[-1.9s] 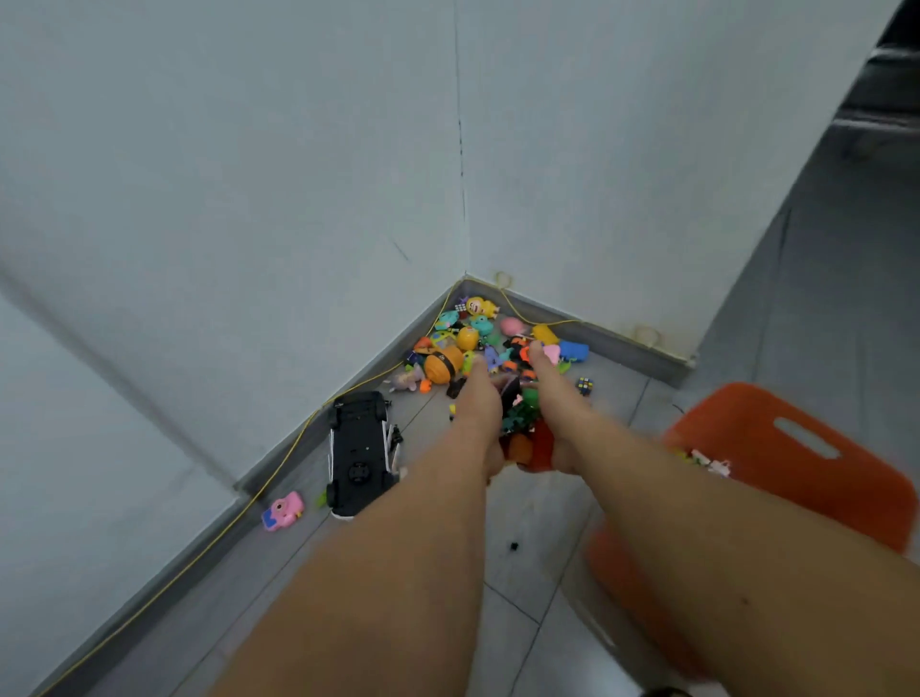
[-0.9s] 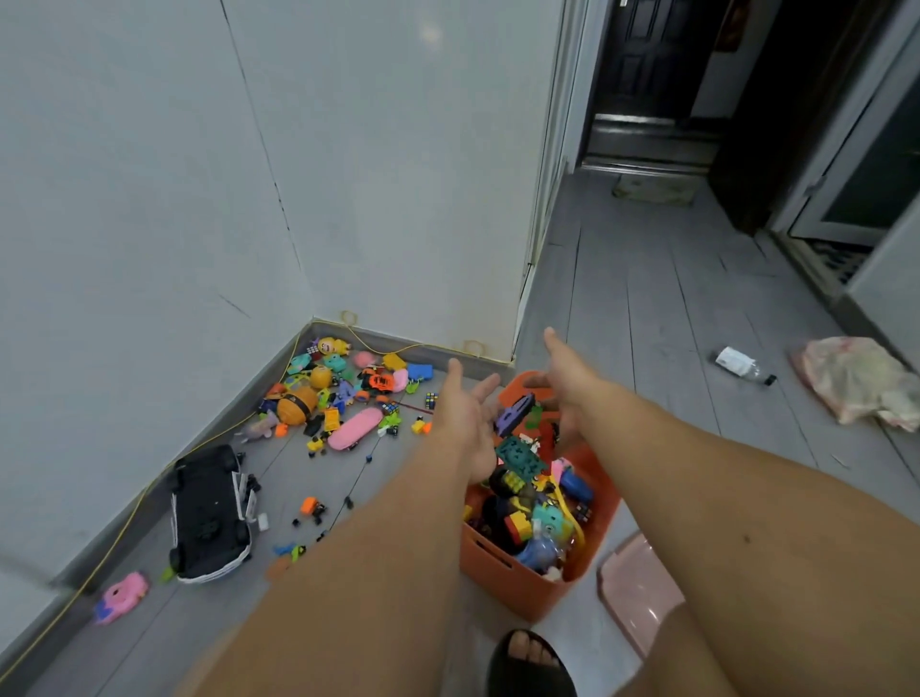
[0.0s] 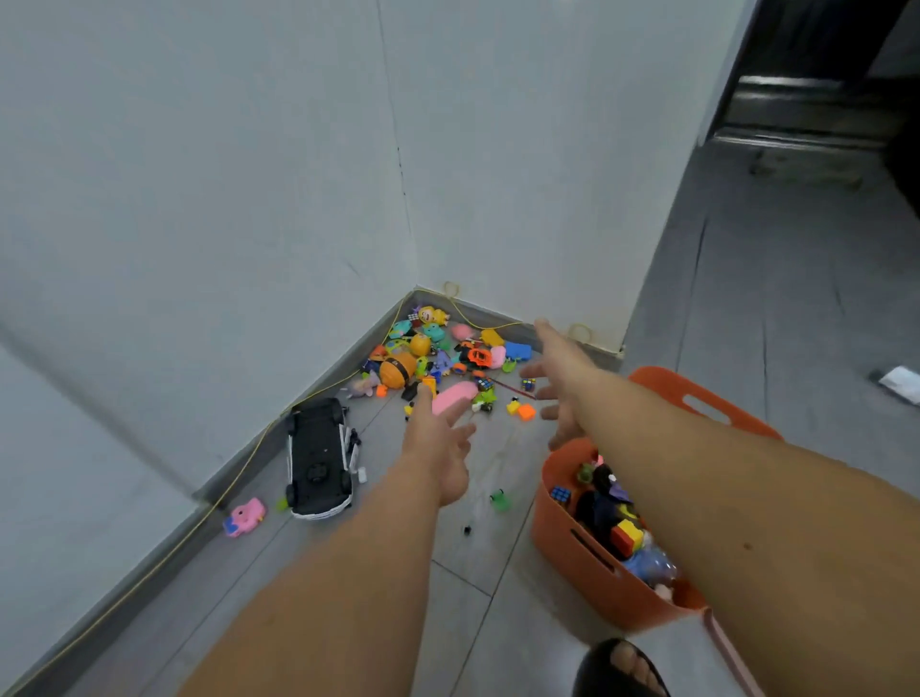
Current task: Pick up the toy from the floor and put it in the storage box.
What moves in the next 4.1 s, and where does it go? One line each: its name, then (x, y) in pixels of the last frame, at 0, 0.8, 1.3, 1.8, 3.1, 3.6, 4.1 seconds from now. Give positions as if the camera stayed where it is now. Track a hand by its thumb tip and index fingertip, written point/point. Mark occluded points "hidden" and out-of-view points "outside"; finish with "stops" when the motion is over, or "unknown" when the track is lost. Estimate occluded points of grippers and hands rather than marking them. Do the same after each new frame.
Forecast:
handful of small orange, green and black pieces: (397, 491) (397, 491) (411, 484) (417, 508) hidden hidden hidden
left hand: (431, 380)/(474, 401) (353, 470)/(370, 505) (399, 436)/(424, 461) (414, 478)/(430, 481) (606, 374)/(642, 417) (401, 400)/(438, 427) (334, 493)/(364, 527)
right hand: (536, 320)/(522, 374) (475, 447)/(496, 496) (406, 431)/(417, 452) (412, 468)/(408, 482) (706, 361)/(682, 409) (521, 360)/(518, 406) (456, 484)/(472, 516)

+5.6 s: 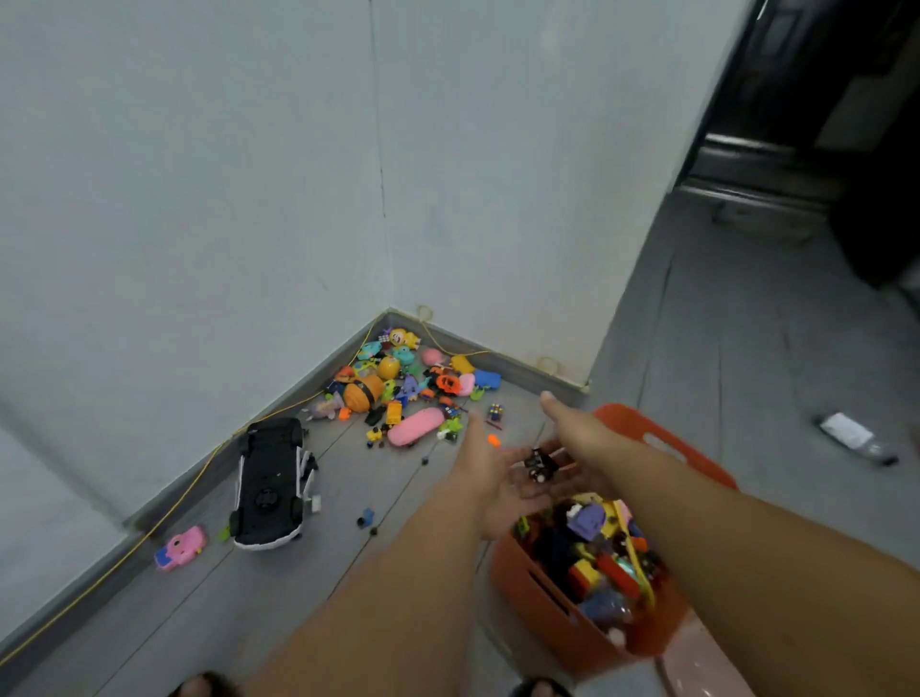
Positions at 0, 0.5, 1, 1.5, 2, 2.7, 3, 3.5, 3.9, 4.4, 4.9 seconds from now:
pink toy console with blocks: (415, 427) (415, 427) (415, 427) (415, 427) (415, 427) (411, 449) (395, 449) (423, 416) (567, 372) (679, 511) (664, 539)
orange toy barrel with black stripe: (362, 392) (362, 392) (362, 392) (362, 392) (371, 385) (402, 505) (402, 505) hidden hidden hidden hidden
left hand: (480, 404)/(547, 452) (595, 416)/(625, 473) (401, 356)/(437, 392) (327, 352)/(357, 377) (361, 342)/(367, 374) (391, 386)/(415, 415) (374, 376)/(398, 415) (379, 341)/(416, 376) (490, 291)/(539, 328) (614, 379)/(665, 431) (623, 401)/(665, 456)
right hand: (540, 391)/(533, 450) (669, 416)/(656, 478) (476, 378)/(456, 414) (475, 404)/(471, 431) (479, 391)/(476, 419) (417, 392)/(399, 424) (405, 398)/(383, 422) (427, 358)/(397, 389) (557, 300)/(524, 340) (713, 414)/(654, 430) (722, 436)/(665, 448)

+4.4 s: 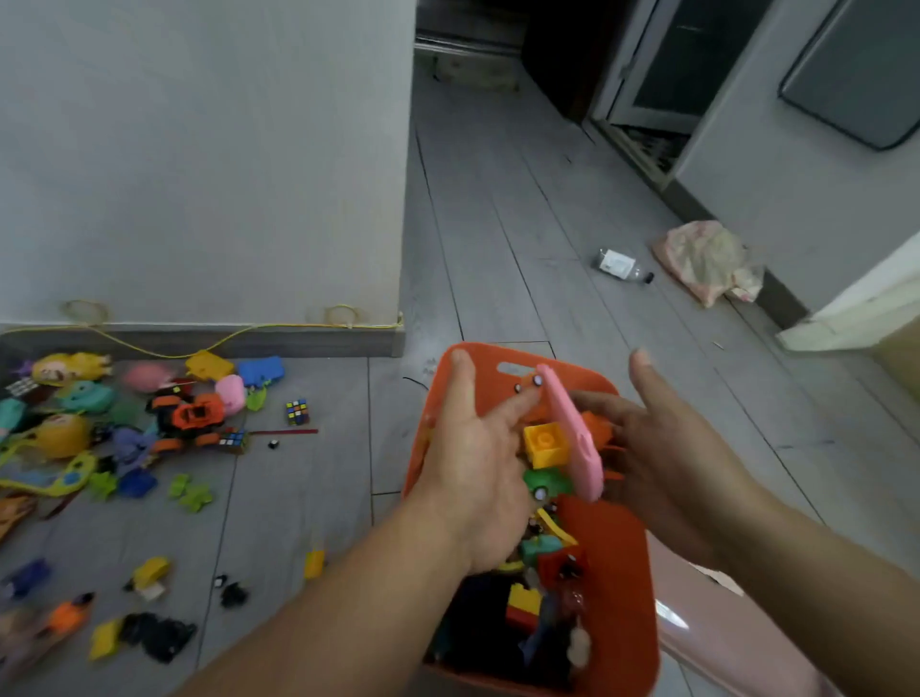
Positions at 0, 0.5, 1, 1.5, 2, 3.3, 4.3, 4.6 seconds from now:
pink toy console with blocks: (563, 438) (550, 463) (496, 442) stops
small pale doll with blocks: (29, 632) (29, 632) (29, 632) hidden hidden hidden (119, 570) (178, 422)
left hand: (473, 348)/(554, 383) (492, 371)/(555, 408) (435, 364)/(517, 404) (45, 393)/(218, 411) outside/(129, 458) outside/(45, 605) (24, 529)/(132, 523) (76, 362)/(213, 364)
right hand: (632, 351)/(552, 399) (633, 368)/(560, 404) (568, 355)/(498, 401) (153, 372)/(164, 416) (54, 443)/(62, 493) (132, 527)/(191, 543) (143, 489)/(133, 535) (189, 325)/(184, 389)

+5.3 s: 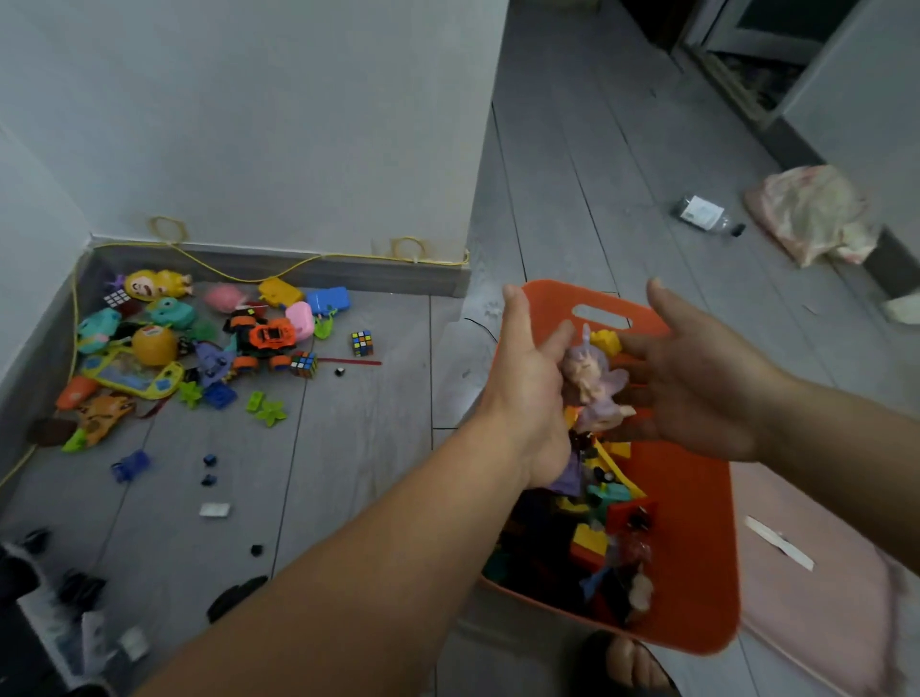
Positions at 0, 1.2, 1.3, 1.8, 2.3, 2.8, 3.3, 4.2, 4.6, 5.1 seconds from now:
orange toy barrel with black stripe: hidden outside outside outside outside outside outside outside outside (277, 599)
large black and white toy car: (26, 632) (26, 632) (26, 632) (26, 632) (26, 632) (26, 632) (26, 632) (26, 632) (26, 632) (12, 674)
left hand: (520, 277)/(570, 323) (349, 300)/(465, 338) (330, 305)/(454, 344) (370, 347)/(498, 394) (314, 309)/(433, 346) (255, 382)/(355, 412) (69, 416)/(202, 423) outside outside (140, 633)/(207, 611)
right hand: (643, 284)/(570, 350) (497, 279)/(457, 353) (479, 286)/(445, 355) (506, 333)/(475, 393) (412, 296)/(389, 347) (345, 371)/(331, 413) (172, 368)/(169, 431) (90, 571)/(142, 596) (86, 573)/(197, 557) (145, 585)/(221, 578)

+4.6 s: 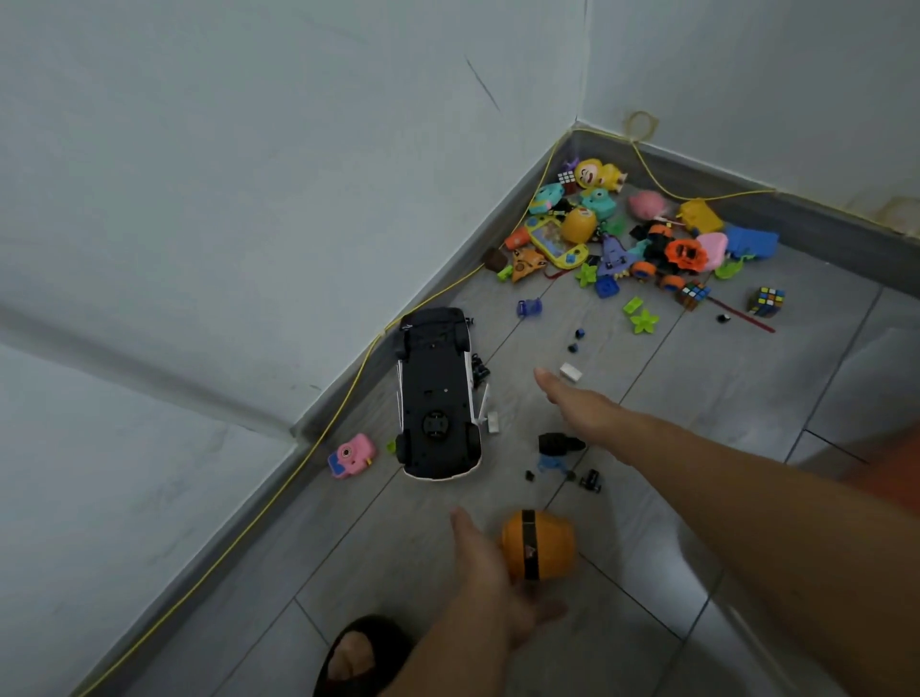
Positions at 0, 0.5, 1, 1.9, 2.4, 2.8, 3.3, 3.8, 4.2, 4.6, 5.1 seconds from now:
orange toy barrel with black stripe: (538, 545) (575, 466) (594, 450) outside outside stops
large black and white toy car: (437, 394) (447, 390) (443, 390) (508, 394) stops
left hand: (465, 496)/(491, 535) (515, 419)/(541, 436) (565, 403)/(586, 422) outside outside outside (673, 135)/(705, 209) (578, 176)/(614, 227) (570, 184)/(573, 225) (613, 195)/(631, 226) (646, 200)/(657, 245)
right hand: (529, 360)/(557, 396) (535, 391)/(555, 421) (572, 382)/(582, 414) outside outside outside (839, 164)/(766, 235) (735, 182)/(712, 234) (786, 220)/(788, 267) (719, 207)/(712, 249) (669, 206)/(668, 262)

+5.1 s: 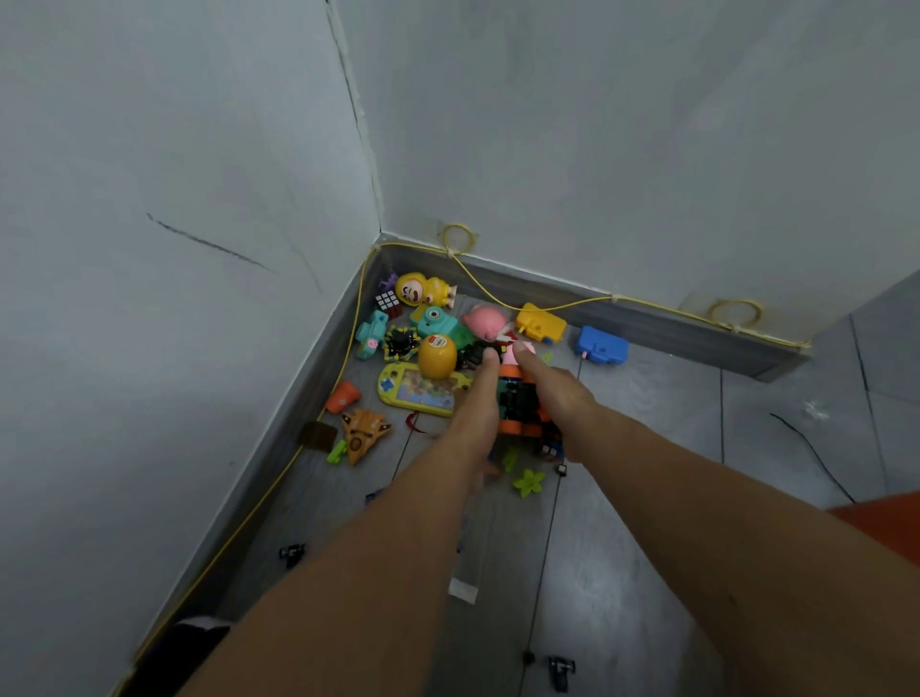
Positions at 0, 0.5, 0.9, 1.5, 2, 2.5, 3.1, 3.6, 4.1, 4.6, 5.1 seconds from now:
orange-black toy truck with small toys: (519, 398) (529, 417) (520, 447) (506, 420) (768, 322) outside outside outside outside hidden hidden
left hand: (495, 348)/(519, 385) (524, 395)/(492, 371) (515, 414)/(522, 416) (506, 398)/(516, 406) (893, 288)/(831, 272) outside outside outside outside (383, 343)/(439, 381) (289, 385)/(306, 405)
right hand: (519, 340)/(527, 379) (522, 353)/(516, 395) (513, 388)/(490, 426) (521, 378)/(496, 425) outside/(810, 292) unknown

